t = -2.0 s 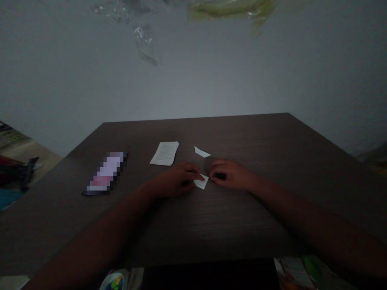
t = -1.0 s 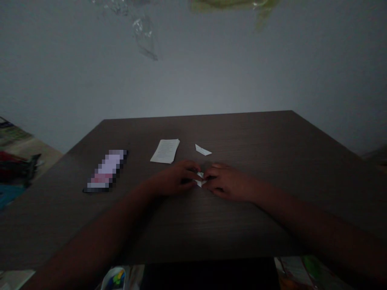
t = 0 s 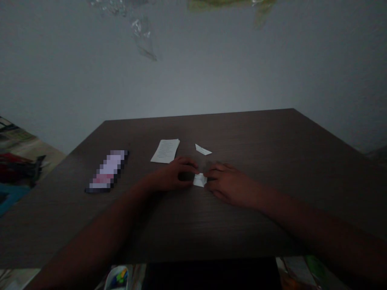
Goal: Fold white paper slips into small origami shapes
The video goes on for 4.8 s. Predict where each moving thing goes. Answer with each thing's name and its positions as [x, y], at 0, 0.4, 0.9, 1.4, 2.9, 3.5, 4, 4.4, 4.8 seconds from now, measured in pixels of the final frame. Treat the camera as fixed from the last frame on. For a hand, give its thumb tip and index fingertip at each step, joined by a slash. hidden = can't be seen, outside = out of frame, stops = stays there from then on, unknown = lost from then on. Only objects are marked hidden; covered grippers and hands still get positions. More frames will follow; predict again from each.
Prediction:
partly folded white paper slip: [200, 180] [200, 181] [199, 183] [200, 183] [204, 184] [204, 184] [203, 184] [205, 184] [206, 186]
left hand: [191, 183]/[198, 177] [195, 177]/[197, 176] [196, 176]/[195, 177] [196, 176]/[194, 174] [198, 183]/[201, 180] [198, 190]/[201, 181] [197, 189]/[201, 181] [196, 187]/[202, 182] [197, 184]/[202, 182]
right hand: [209, 189]/[207, 193] [209, 189]/[207, 192] [207, 192]/[206, 195] [207, 191]/[207, 193] [205, 182]/[202, 176] [203, 185]/[201, 180] [203, 184]/[203, 181] [200, 188]/[202, 180] [201, 196]/[199, 180]

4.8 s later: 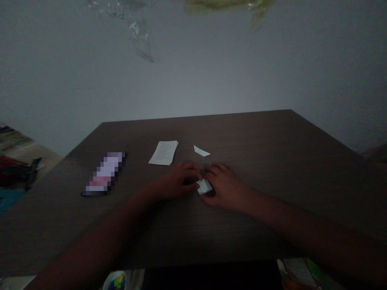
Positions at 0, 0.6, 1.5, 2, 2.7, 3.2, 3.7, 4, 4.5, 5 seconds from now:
left hand: [196, 185]/[201, 183] [196, 186]/[200, 187] [200, 193]/[202, 190] [199, 192]/[201, 190] [197, 190]/[199, 189] [197, 186]/[200, 189] [198, 189]/[201, 186] [195, 183]/[199, 185] [196, 191]/[201, 185] [195, 187]/[200, 184]
right hand: [200, 197]/[198, 181] [208, 186]/[202, 183] [203, 192]/[199, 179] [206, 190]/[200, 181] [206, 193]/[200, 180] [203, 194]/[200, 181] [203, 191]/[200, 184] stops

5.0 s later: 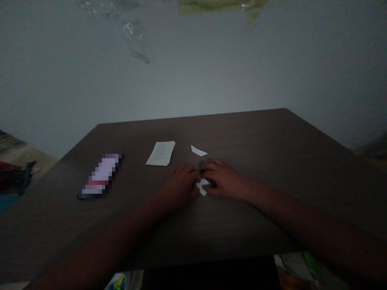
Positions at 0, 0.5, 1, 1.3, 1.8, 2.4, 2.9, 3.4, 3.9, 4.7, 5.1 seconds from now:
partly folded white paper slip: [203, 186] [202, 185] [199, 183] [197, 177] [201, 179] [201, 181] [202, 180] [200, 178] [200, 181] [198, 175] [197, 177]
left hand: [194, 186]/[198, 184] [201, 193]/[200, 185] [189, 182]/[197, 181] [189, 181]/[197, 181] [196, 186]/[201, 182] [192, 181]/[196, 185] [195, 182]/[197, 184] [189, 175]/[190, 180] [191, 177]/[190, 181] [194, 181]/[196, 184] [190, 180]/[195, 170]
right hand: [203, 188]/[199, 183] [203, 188]/[199, 182] [204, 184]/[202, 184] [203, 189]/[199, 188] [204, 187]/[199, 182] [201, 182]/[202, 185] [203, 181]/[205, 184] [202, 175]/[205, 180] [204, 176]/[209, 180] [203, 182]/[191, 179] [203, 184]/[190, 179]

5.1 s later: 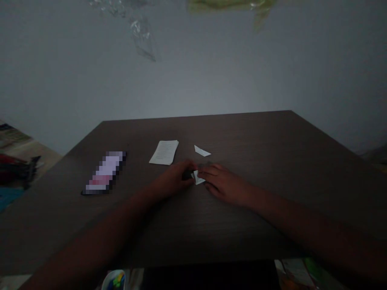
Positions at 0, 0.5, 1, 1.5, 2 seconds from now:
left hand: [192, 181]/[197, 171] [188, 181]/[192, 176] [185, 175]/[190, 180] [187, 176]/[190, 179] [191, 180]/[195, 180]
right hand: [205, 185]/[192, 180] [201, 192]/[190, 182] [199, 193]/[190, 183] [200, 195]/[189, 185] [204, 182]/[193, 182]

